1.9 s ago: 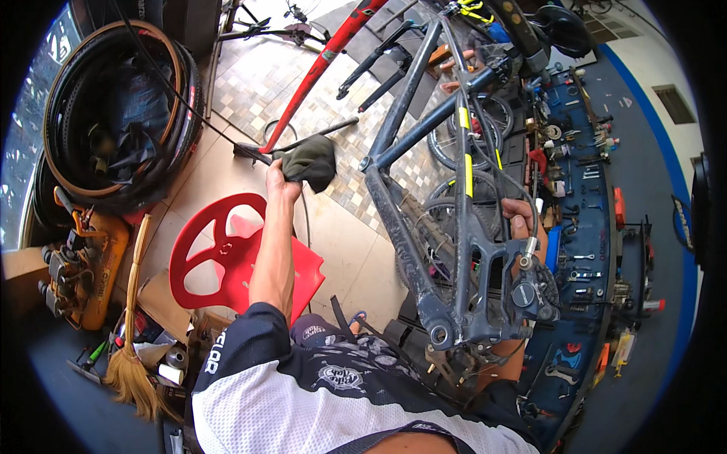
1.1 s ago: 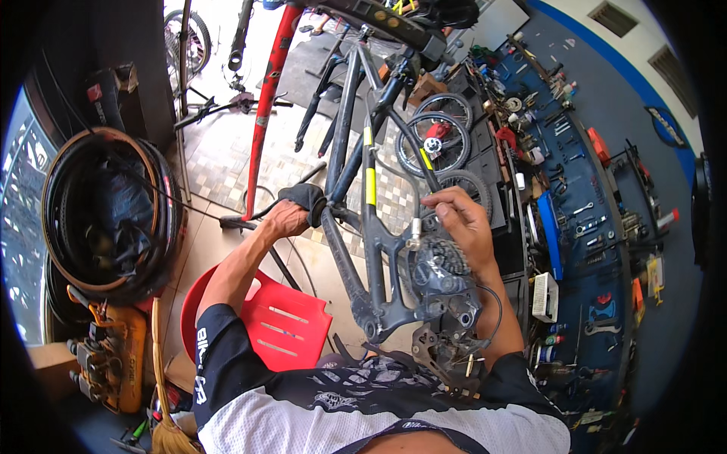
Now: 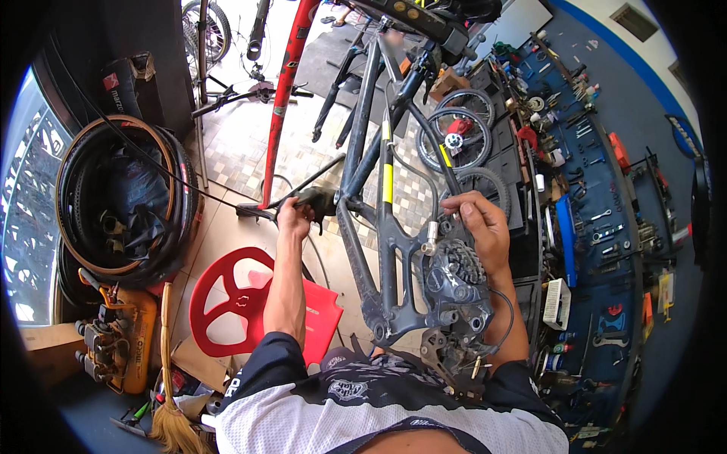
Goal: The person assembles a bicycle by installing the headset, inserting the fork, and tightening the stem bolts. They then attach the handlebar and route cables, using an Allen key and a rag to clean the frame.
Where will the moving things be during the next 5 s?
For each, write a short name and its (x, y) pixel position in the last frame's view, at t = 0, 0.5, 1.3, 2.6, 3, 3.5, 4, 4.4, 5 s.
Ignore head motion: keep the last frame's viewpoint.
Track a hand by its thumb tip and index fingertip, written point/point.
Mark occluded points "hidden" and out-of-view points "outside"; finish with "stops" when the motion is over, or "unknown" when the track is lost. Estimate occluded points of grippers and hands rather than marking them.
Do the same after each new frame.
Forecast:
dark olive-green rag: (314, 204) (319, 206) hidden (508, 335) (563, 382) (566, 380) hidden hidden hidden
dark grey cloth: hidden hidden hidden (579, 251) (579, 251) (579, 251) (582, 237) (545, 219) (521, 243)
left hand: (295, 195)/(300, 196) (318, 182)/(328, 190) (329, 200)/(331, 198) (496, 331)/(492, 329) (504, 324)/(503, 319) (488, 302)/(488, 291) (477, 241)/(470, 235) (534, 221)/(537, 203) (505, 220)/(499, 230)
right hand: (462, 206)/(446, 205) (452, 206)/(437, 204) (444, 204)/(431, 201) (484, 338)/(491, 323) (545, 388)/(548, 389) (563, 323)/(572, 319) (584, 237)/(585, 234) (542, 212)/(539, 207) (527, 260)/(521, 258)

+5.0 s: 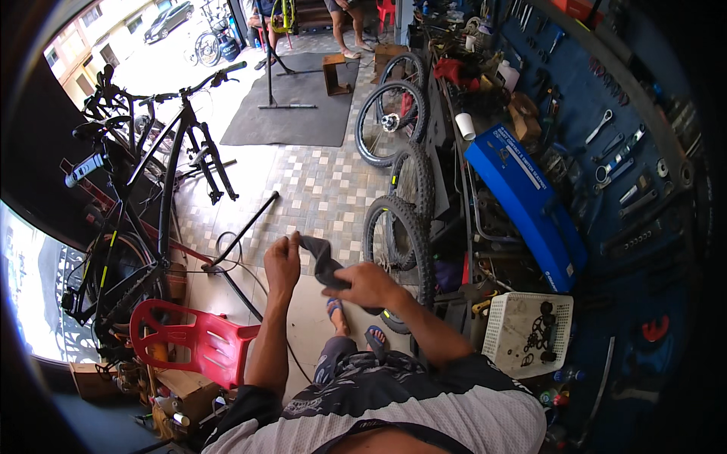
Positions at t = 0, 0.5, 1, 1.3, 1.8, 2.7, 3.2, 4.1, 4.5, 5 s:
dark grey cloth: (326, 266) (306, 288) (290, 322) (290, 322) (259, 332) (256, 340) (221, 326) (236, 335) (245, 272) (248, 249)
left hand: (297, 237)/(291, 254) (303, 296)/(306, 303) (266, 309)/(276, 302) (253, 316)/(273, 304) (255, 310)/(239, 290) (272, 328)/(262, 308) (228, 328)/(241, 312) (227, 330)/(244, 318) (240, 283)/(243, 270) (240, 248)/(252, 244)
right hand: (324, 295)/(343, 287) (285, 295)/(297, 275) (222, 339)/(228, 306) (226, 384)/(214, 311) (239, 371)/(208, 309) (224, 340)/(223, 286) (204, 370)/(201, 331) (226, 381)/(240, 351) (233, 330)/(238, 273) (254, 310)/(248, 268)

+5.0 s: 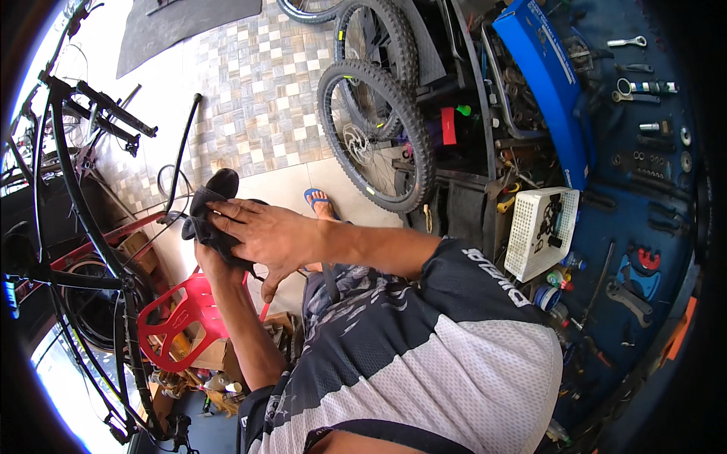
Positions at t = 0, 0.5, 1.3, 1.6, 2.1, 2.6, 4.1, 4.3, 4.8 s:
dark grey cloth: (216, 218) (218, 220) (206, 329) (211, 306) (183, 240) (168, 243) (162, 230) (170, 232) (183, 290)
left hand: (202, 219)/(214, 200) (259, 234)/(251, 216) (182, 317)/(182, 310) (199, 301)/(190, 302) (148, 333)/(132, 336) (158, 332)/(154, 342) stops
right hand: (272, 298)/(231, 245) (188, 224)/(183, 164) (242, 368)/(225, 336) (227, 322)/(240, 313) (175, 267)/(157, 257) (167, 264)/(156, 262) (165, 253)/(154, 256) (171, 249)/(158, 253) (148, 276)/(152, 279)

